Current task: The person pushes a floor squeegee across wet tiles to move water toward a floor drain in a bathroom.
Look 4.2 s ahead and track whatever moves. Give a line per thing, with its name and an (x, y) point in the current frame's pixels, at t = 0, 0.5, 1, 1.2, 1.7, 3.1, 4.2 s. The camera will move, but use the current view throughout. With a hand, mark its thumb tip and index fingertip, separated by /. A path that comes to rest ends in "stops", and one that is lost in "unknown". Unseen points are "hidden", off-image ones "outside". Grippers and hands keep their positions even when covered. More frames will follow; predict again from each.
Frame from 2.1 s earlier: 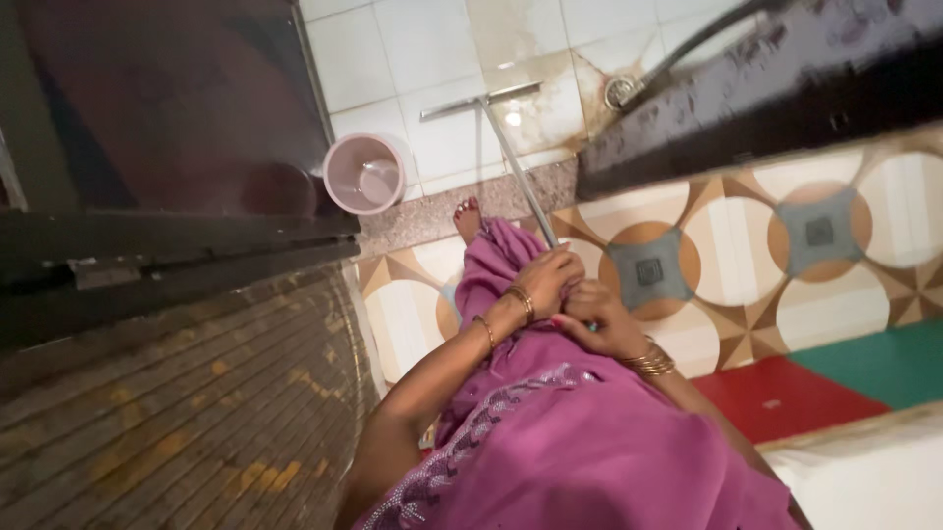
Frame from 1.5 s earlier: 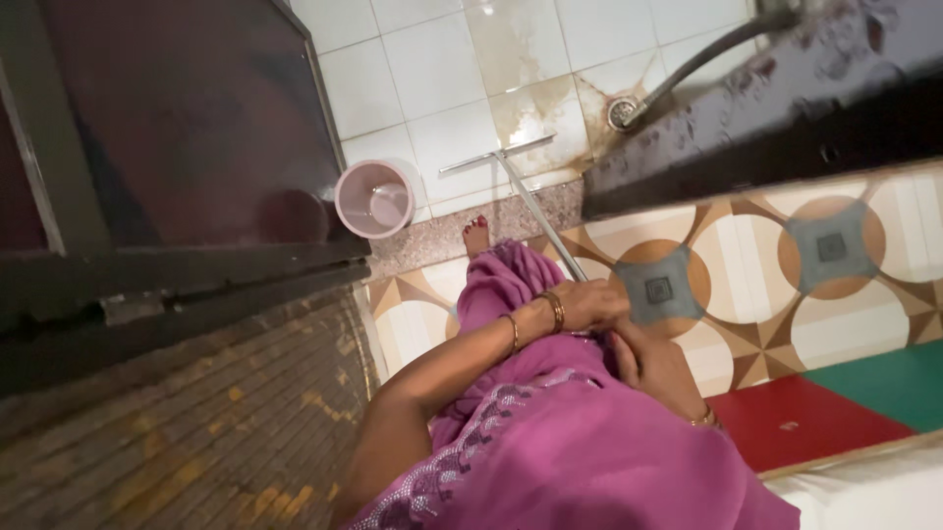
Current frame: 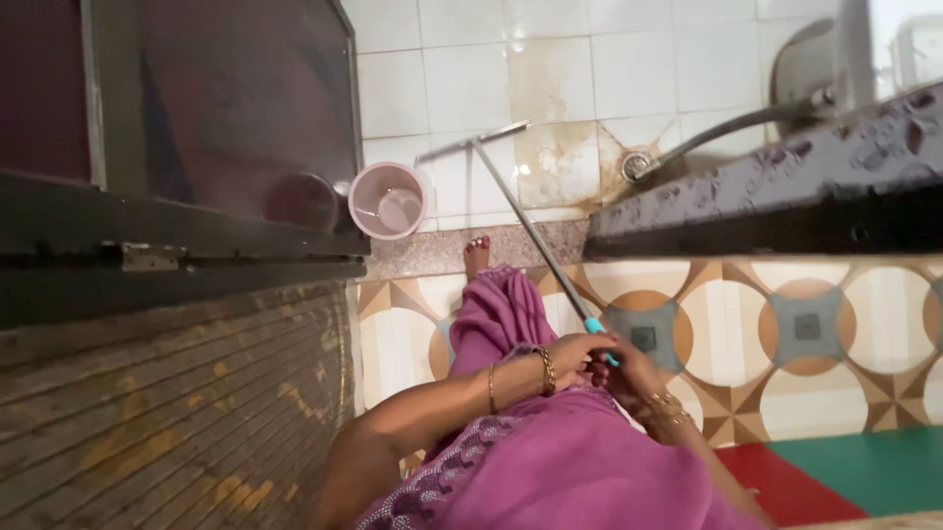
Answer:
long-handled metal floor squeegee: (528, 228) (515, 167) (504, 104) (508, 132) (550, 236) (509, 214) (456, 54)
left hand: (611, 339)/(606, 356) (589, 281)/(575, 282) (553, 222)/(553, 220) (562, 255)/(562, 260) (629, 357)/(632, 366) (597, 316)/(598, 325) (511, 154)/(504, 145)
right hand: (607, 340)/(602, 343) (579, 285)/(565, 281) (540, 219)/(540, 201) (543, 250)/(537, 238) (611, 367)/(603, 330) (583, 322)/(575, 299) (500, 158)/(491, 139)

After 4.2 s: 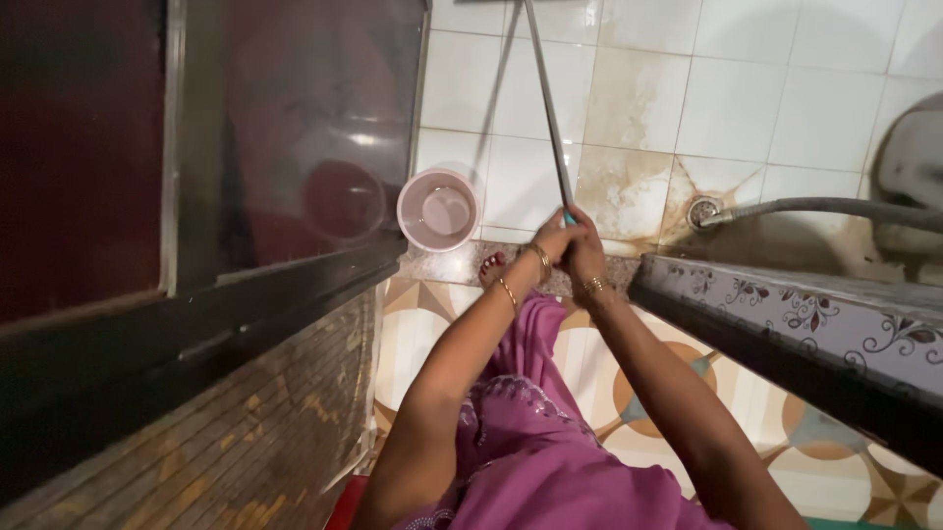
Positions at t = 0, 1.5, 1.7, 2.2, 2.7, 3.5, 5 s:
long-handled metal floor squeegee: (550, 106) (587, 114) (579, 171) (563, 293) (560, 161) (550, 199) (570, 146)
left hand: (587, 223)/(579, 205) (591, 217)/(594, 209) (592, 297)/(599, 284) (627, 423)/(631, 415) (589, 265)/(574, 248) (590, 311)/(590, 302) (586, 262)/(586, 252)
right hand: (576, 232)/(570, 207) (581, 222)/(585, 214) (581, 302)/(583, 286) (605, 436)/(608, 419) (576, 277)/(580, 267) (576, 327)/(575, 313) (572, 268)/(570, 259)

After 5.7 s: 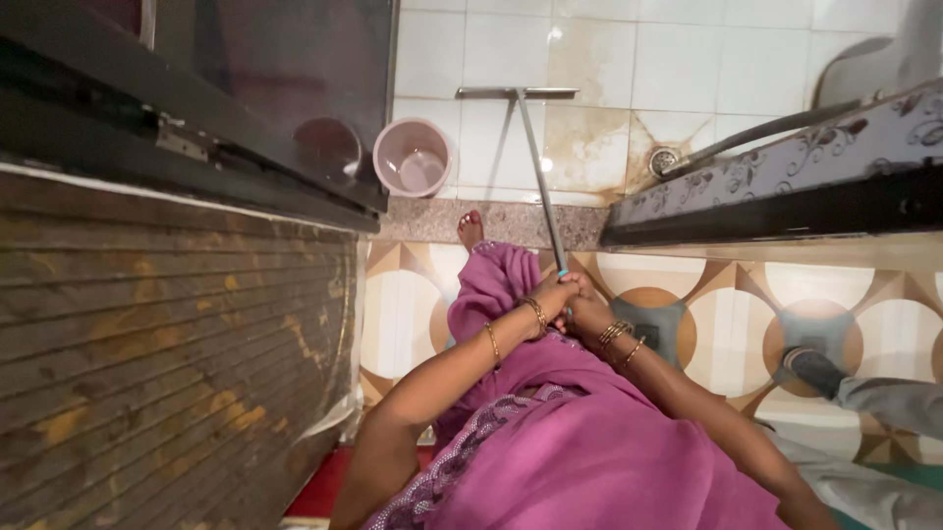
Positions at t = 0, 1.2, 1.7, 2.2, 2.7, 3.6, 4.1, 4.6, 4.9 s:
long-handled metal floor squeegee: (542, 183) (550, 167) (548, 173) (543, 171) (549, 165) (526, 73) (541, 76) (634, 0) outside
left hand: (576, 284)/(577, 284) (575, 260)/(585, 263) (572, 265)/(582, 268) (567, 261)/(569, 267) (566, 259)/(570, 265) (543, 195)/(550, 191) (556, 199)/(556, 197) (621, 113)/(614, 123) (678, 93)/(667, 101)
right hand: (563, 301)/(562, 280) (563, 272)/(561, 251) (559, 275)/(557, 257) (555, 276)/(558, 250) (557, 267)/(560, 249) (513, 176)/(510, 171) (545, 183)/(546, 180) (615, 104)/(620, 96) (671, 70)/(655, 75)

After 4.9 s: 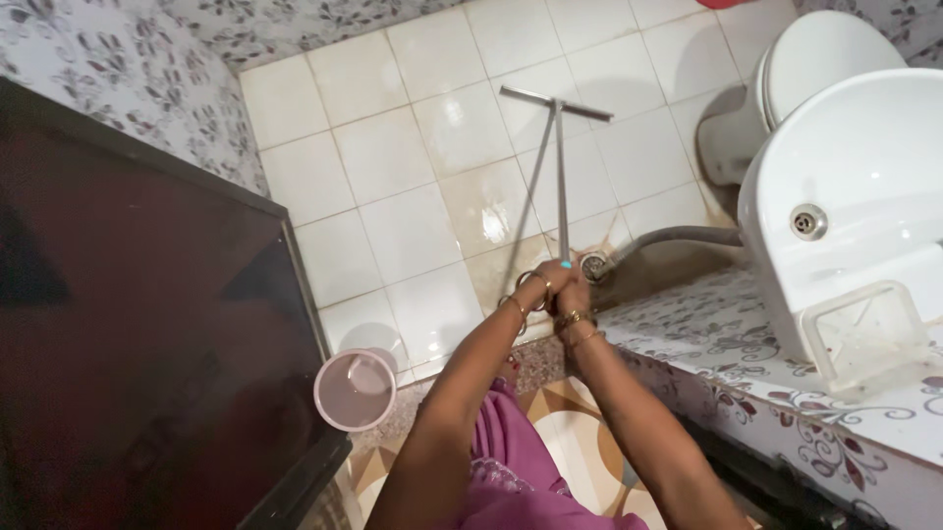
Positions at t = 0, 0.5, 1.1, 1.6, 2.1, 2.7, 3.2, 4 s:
long-handled metal floor squeegee: (561, 184) (543, 258) (530, 284) (590, 111) (595, 90) (499, 280) (470, 184) (459, 194)
left hand: (585, 277)/(579, 278) (579, 380)/(577, 385) (566, 408)/(568, 408) (601, 170)/(584, 165) (600, 160)/(585, 166) (571, 427)/(550, 412) (520, 277)/(521, 280) (521, 286)/(520, 285)
right hand: (568, 260)/(557, 264) (562, 385)/(556, 361) (555, 415)/(554, 408) (589, 178)/(593, 184) (591, 166)/(598, 163) (551, 436)/(545, 409) (503, 289)/(509, 276) (506, 298)/(509, 283)

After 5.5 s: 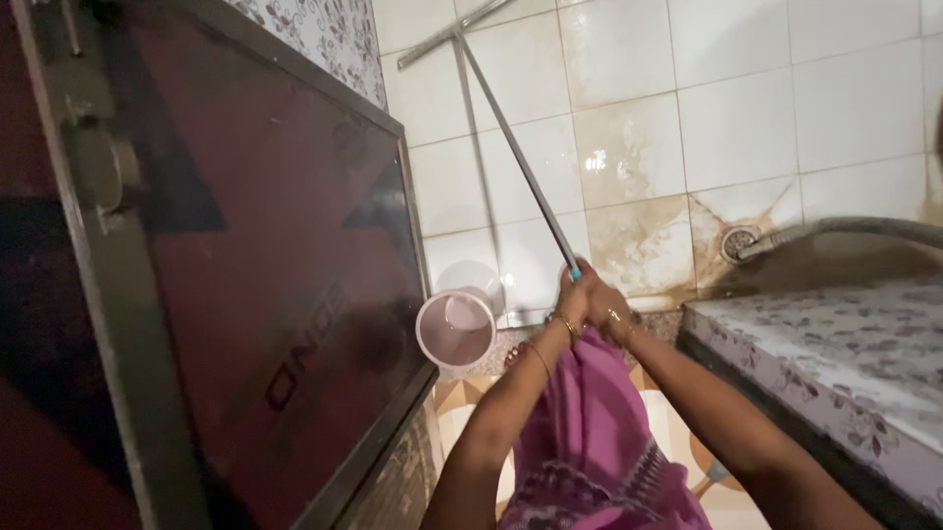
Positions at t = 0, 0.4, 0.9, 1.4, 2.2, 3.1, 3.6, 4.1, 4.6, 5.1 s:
long-handled metal floor squeegee: (516, 153) (587, 323) (641, 250) (723, 294) (675, 328) (730, 270) (660, 296) (782, 135) (708, 220) (712, 247)
left hand: (592, 270)/(580, 256) (673, 442)/(659, 438) (586, 505)/(589, 473) outside (534, 526)/(538, 522) (557, 481)/(566, 481) (617, 445)/(616, 453) (759, 198)/(740, 208) (647, 354)/(642, 359) (653, 375)/(638, 371)
right hand: (573, 309)/(580, 259) (675, 508)/(679, 476) (675, 337)/(687, 315) (723, 323)/(728, 297) (687, 516)/(701, 487) (707, 381)/(714, 369) (614, 461)/(593, 472) (756, 209)/(741, 207) (662, 361)/(649, 349) (651, 370)/(633, 359)

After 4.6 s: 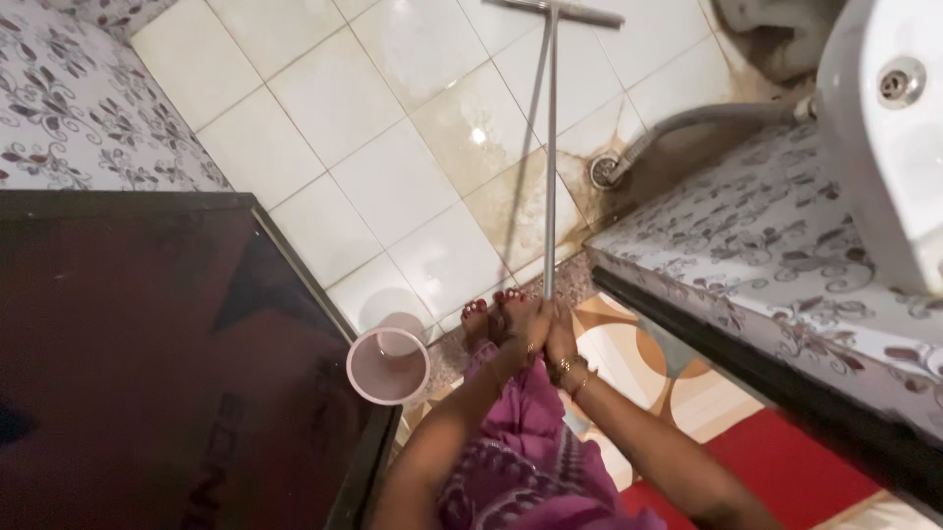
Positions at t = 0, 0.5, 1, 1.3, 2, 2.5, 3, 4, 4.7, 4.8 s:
long-handled metal floor squeegee: (551, 159) (564, 183) (631, 103) (588, 198) (536, 90) (542, 41) (533, 261) (429, 112) (436, 180) (400, 144)
left hand: (548, 301)/(549, 306) (555, 320)/(545, 320) (621, 188)/(621, 208) (609, 334)/(608, 345) (575, 208)/(577, 223) (567, 120)/(569, 133) (609, 367)/(618, 391) (501, 198)/(515, 208) (531, 247)/(546, 264) (503, 216)/(520, 234)
right hand: (557, 305)/(547, 297) (555, 316)/(540, 310) (629, 185)/(605, 214) (613, 335)/(593, 343) (581, 216)/(561, 216) (563, 136)/(570, 119) (598, 381)/(601, 361) (500, 222)/(498, 194) (536, 292)/(530, 261) (510, 247)/(503, 223)

